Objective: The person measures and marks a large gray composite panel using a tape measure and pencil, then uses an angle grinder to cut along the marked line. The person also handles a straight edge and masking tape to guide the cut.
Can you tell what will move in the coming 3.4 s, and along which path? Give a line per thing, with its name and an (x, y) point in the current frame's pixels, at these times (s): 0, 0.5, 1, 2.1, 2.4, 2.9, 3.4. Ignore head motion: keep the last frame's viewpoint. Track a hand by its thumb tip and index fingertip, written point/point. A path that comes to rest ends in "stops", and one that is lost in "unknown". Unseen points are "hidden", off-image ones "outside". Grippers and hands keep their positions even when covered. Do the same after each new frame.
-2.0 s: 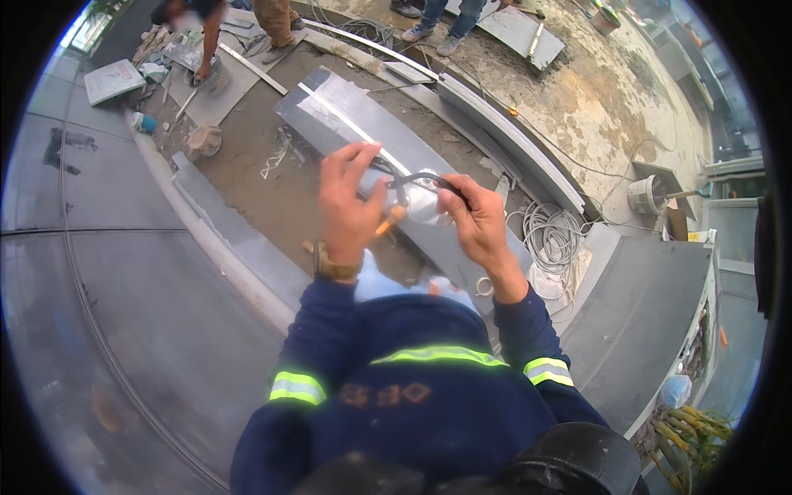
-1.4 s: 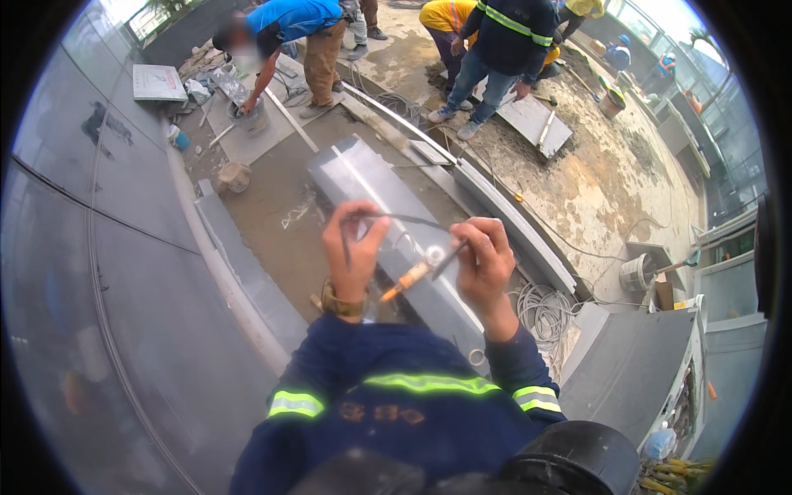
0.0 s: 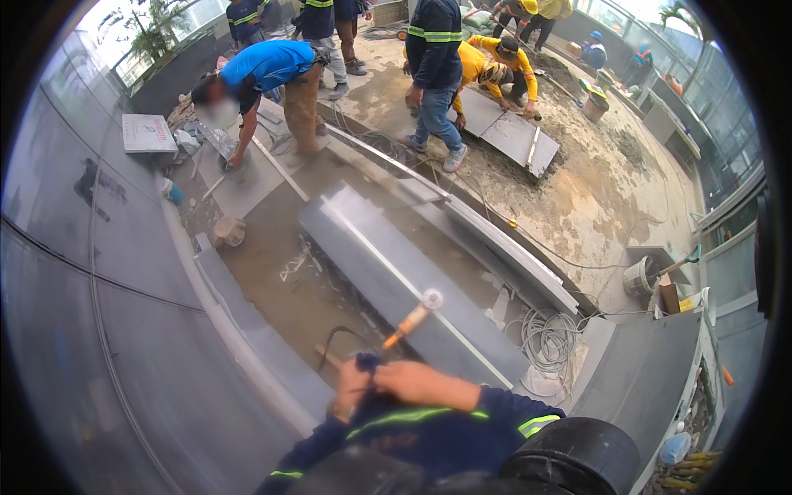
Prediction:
clear safety glasses with black frame: (356, 356) (357, 377) (348, 384) (648, 414) (655, 456) (645, 494) (410, 375)
left hand: (373, 366)/(377, 363) (366, 381)/(361, 374) (332, 368)/(327, 362) outside outside outside (397, 359)/(401, 340)
right hand: (382, 391)/(382, 384) (382, 398)/(386, 390) (385, 389)/(388, 382) (639, 468)/(606, 425) (614, 463)/(600, 456) outside (432, 379)/(436, 383)

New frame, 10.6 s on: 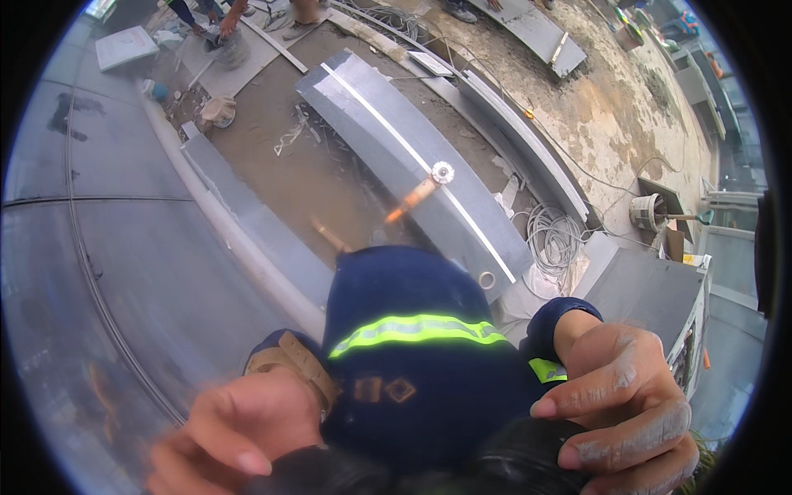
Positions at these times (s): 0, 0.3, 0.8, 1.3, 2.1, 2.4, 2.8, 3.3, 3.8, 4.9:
orange corded angle grinder: (420, 193) (420, 193) (420, 193) (420, 193) (418, 182) (401, 168) (348, 143) (324, 93) (332, 39) (218, 14)
left hand: outside outside (557, 493)/outside (321, 345)/(309, 337) (369, 293)/(351, 274) (361, 261)/(350, 252) (349, 177)/(365, 187) (323, 141)/(340, 146) (281, 156)/(279, 157) (220, 69)/(221, 68)
right hand: outside (625, 482)/(636, 458) (672, 386)/(674, 375) (495, 327)/(504, 317) (392, 214)/(396, 218) (395, 223)/(398, 222) (356, 235)/(355, 233) (319, 181)/(326, 184) (340, 117)/(345, 113) (225, 64)/(229, 67)

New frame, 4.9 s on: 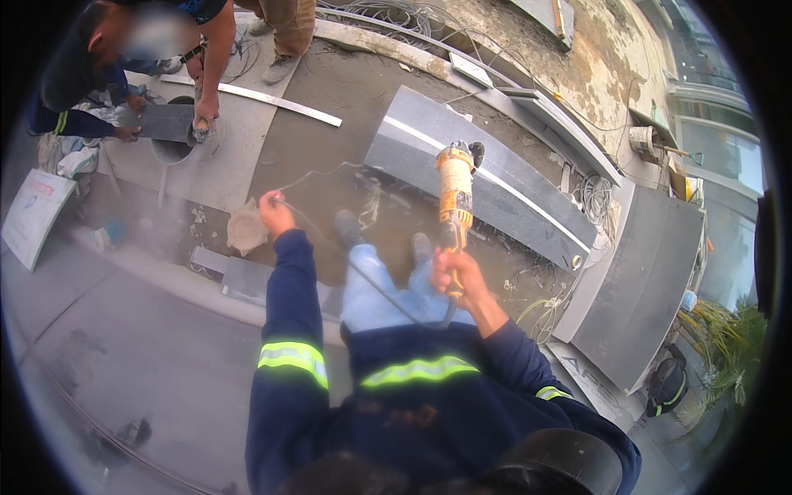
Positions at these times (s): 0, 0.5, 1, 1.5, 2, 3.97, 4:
orange corded angle grinder: (455, 198) (549, 149) (571, 132) (625, 25) (657, 14) (676, 241) (675, 241)
left hand: (280, 195)/(278, 191) (301, 73)/(300, 67) (472, 13)/(475, 9) outside outside (667, 245)/(658, 246) (666, 245)/(656, 245)
right hand: (444, 256)/(440, 251) (462, 201)/(459, 200) (469, 158)/(463, 157) (516, 103)/(511, 107) (548, 72)/(544, 84) (615, 149)/(606, 166) (630, 172)/(618, 183)

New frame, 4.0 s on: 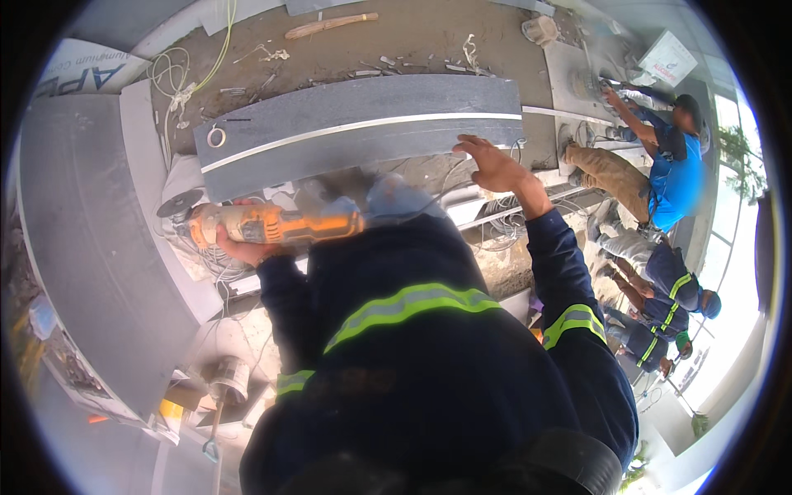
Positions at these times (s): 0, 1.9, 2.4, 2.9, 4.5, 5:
orange corded angle grinder: (254, 225) (279, 222) (282, 219) (284, 211) (418, 83) (391, 103)
left hand: (218, 228)/(233, 204) (234, 227)/(249, 204) (236, 224)/(248, 203) (236, 214)/(250, 192) unknown

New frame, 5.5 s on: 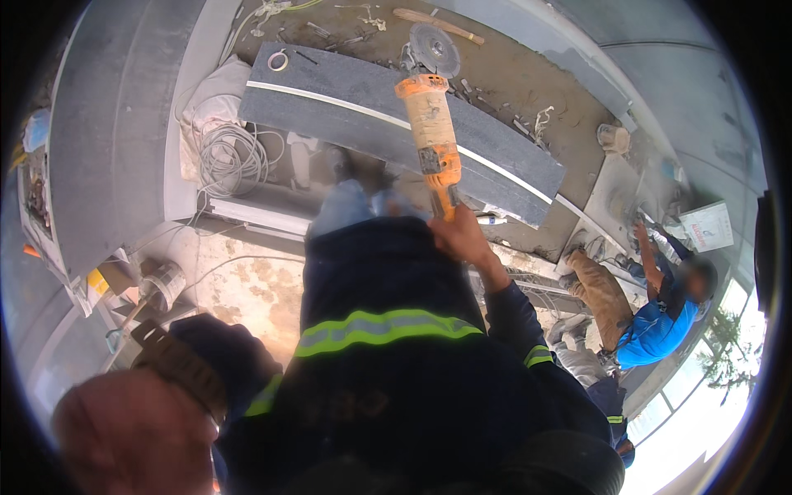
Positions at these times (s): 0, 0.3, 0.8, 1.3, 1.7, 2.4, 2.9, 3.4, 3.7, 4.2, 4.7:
orange corded angle grinder: (432, 130) (361, 129) (319, 177) (320, 152) (296, 125) (270, 104) stops
left hand: (98, 419)/(71, 334) (305, 112)/(350, 98) (294, 151)/(310, 147) (309, 136)/(318, 136) (280, 113)/(288, 113) (253, 97)/(255, 96) (249, 99)/(257, 93) stops
right hand: (432, 224)/(439, 226) (392, 220)/(397, 217) (362, 199)/(356, 208) (345, 163)/(347, 183) (322, 128)/(320, 141) (306, 116)/(307, 108) stops

